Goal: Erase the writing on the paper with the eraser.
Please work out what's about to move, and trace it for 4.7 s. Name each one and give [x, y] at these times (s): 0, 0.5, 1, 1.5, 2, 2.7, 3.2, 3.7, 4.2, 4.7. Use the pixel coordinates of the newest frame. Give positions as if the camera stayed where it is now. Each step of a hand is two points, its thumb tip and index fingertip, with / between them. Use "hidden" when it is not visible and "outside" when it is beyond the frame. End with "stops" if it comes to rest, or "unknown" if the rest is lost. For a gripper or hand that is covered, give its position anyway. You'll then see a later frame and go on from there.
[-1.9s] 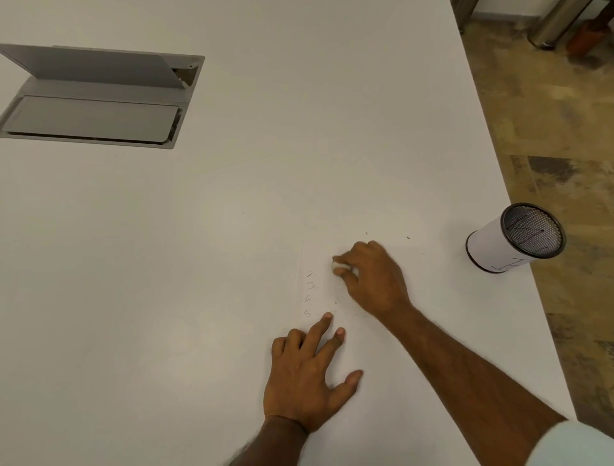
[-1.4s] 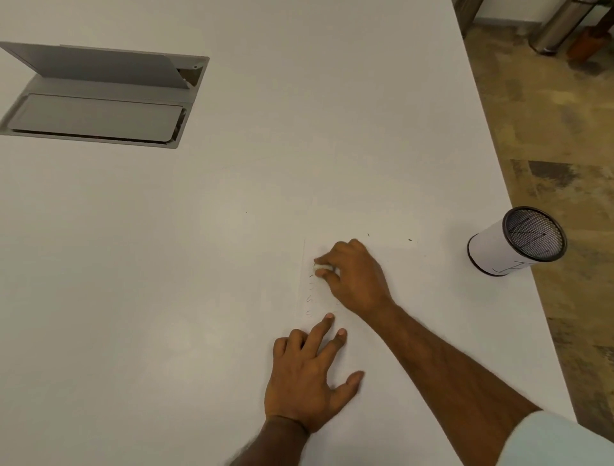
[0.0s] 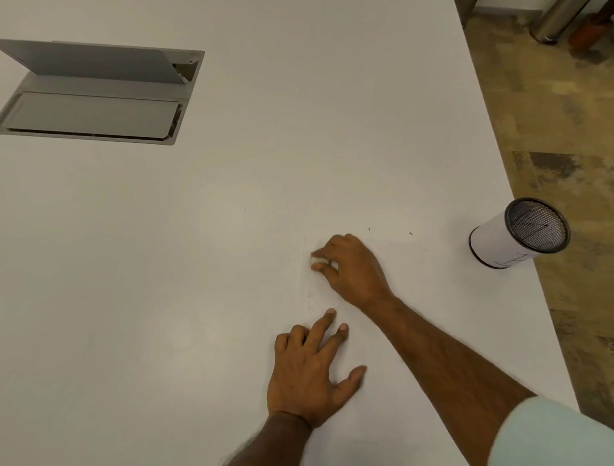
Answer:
small white eraser: [319, 261] [317, 273] [317, 269] [324, 257] [326, 253] [309, 293] [316, 279] [341, 265] [358, 260] [345, 261]
right hand: [314, 263]/[314, 256] [310, 275]/[311, 268] [310, 268]/[311, 263] [318, 258]/[318, 252] [320, 253]/[321, 247] [303, 295]/[301, 286] [310, 280]/[310, 273] [336, 267]/[335, 263] [355, 260]/[356, 255] [340, 264]/[340, 259]

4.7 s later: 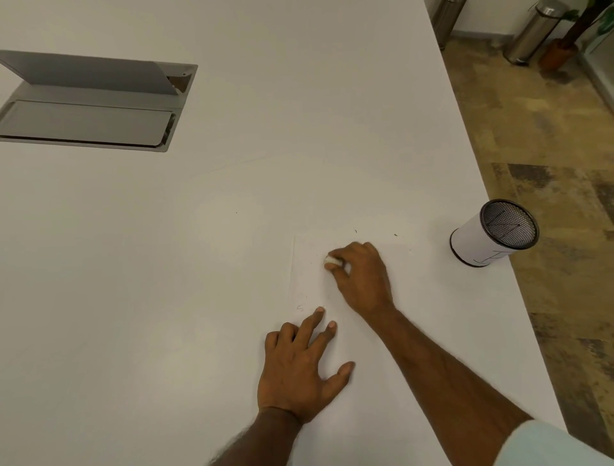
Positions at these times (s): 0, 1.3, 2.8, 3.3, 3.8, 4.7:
small white eraser: [333, 260] [327, 238] [336, 291] [350, 276] [373, 261] [376, 261]
right hand: [328, 263]/[329, 259] [322, 240]/[323, 237] [332, 293]/[332, 288] [347, 281]/[350, 276] [370, 265]/[372, 259] [373, 266]/[376, 259]

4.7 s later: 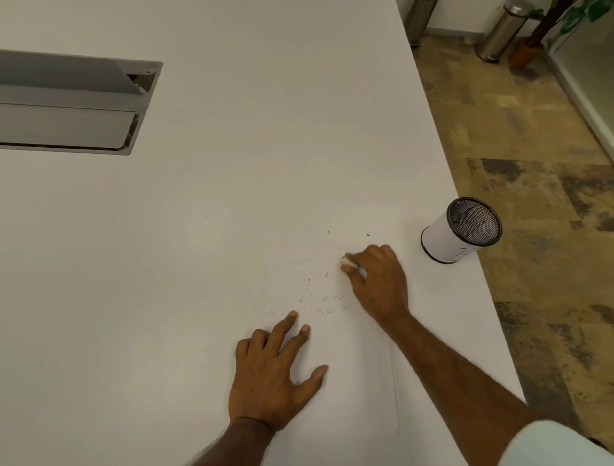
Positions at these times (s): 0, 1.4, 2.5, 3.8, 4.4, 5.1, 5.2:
small white eraser: [348, 262] [343, 256] [325, 258] [304, 258] [326, 237] [320, 252] [300, 271]
right hand: [345, 267]/[349, 260] [340, 260]/[343, 254] [321, 260]/[325, 256] [303, 251]/[305, 253] [326, 233]/[321, 230] [320, 247]/[314, 246] [302, 264]/[293, 266]

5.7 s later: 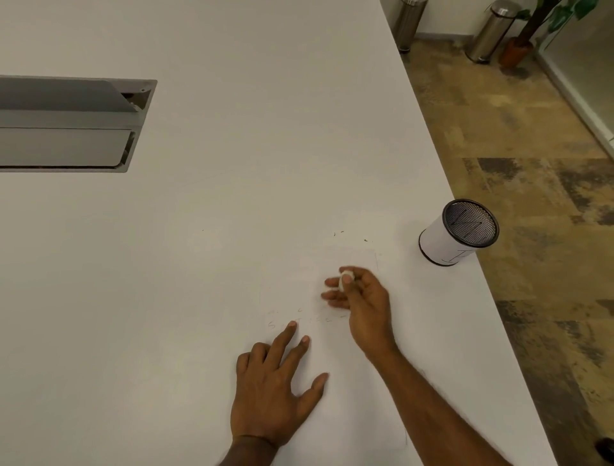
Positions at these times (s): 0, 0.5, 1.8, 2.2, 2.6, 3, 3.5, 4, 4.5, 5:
small white eraser: [345, 280] [358, 275] [283, 311] [276, 320] [279, 273] [279, 259] [277, 282] [287, 307] [293, 283] [304, 270]
right hand: [347, 274]/[338, 274] [361, 273]/[353, 269] [277, 314]/[276, 307] [271, 320]/[271, 317] [271, 276]/[276, 270] [271, 262]/[278, 261] [274, 284]/[275, 281] [285, 309]/[282, 306] [289, 285]/[291, 279] [301, 273]/[304, 269]

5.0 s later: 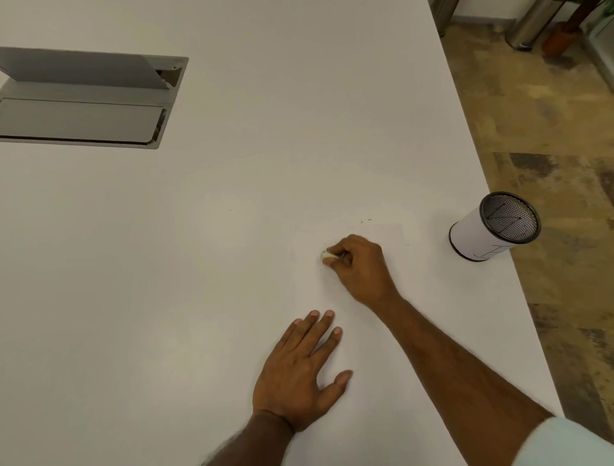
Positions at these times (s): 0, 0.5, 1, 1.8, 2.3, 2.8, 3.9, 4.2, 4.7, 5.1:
small white eraser: [330, 256] [334, 263] [347, 263] [333, 286] [348, 290] [350, 296] [362, 291] [373, 266] [376, 263] [369, 259]
right hand: [326, 259]/[329, 254] [330, 266]/[334, 261] [344, 263]/[347, 259] [336, 286]/[336, 286] [347, 292]/[347, 285] [348, 298]/[348, 291] [361, 294]/[358, 284] [371, 266]/[369, 261] [373, 264]/[372, 258] [368, 263]/[369, 255]

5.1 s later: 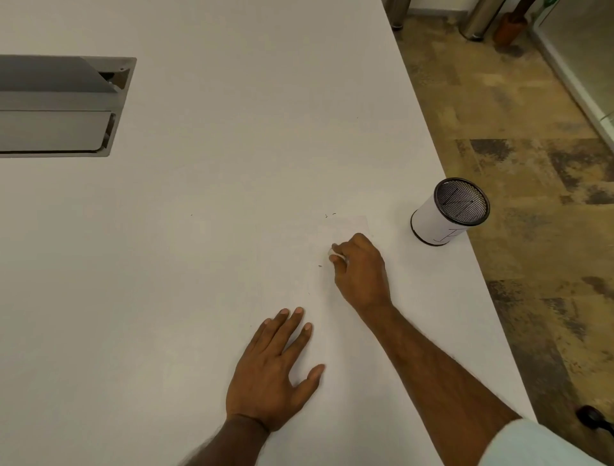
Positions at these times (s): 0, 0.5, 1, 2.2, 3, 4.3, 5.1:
small white eraser: [336, 253] [331, 252] [325, 261] [355, 253] [330, 297] [325, 257] [366, 235]
right hand: [334, 257]/[335, 249] [330, 254]/[330, 249] [323, 261]/[323, 260] [355, 254]/[355, 252] [329, 301]/[324, 286] [327, 259]/[328, 263] [362, 236]/[361, 233]

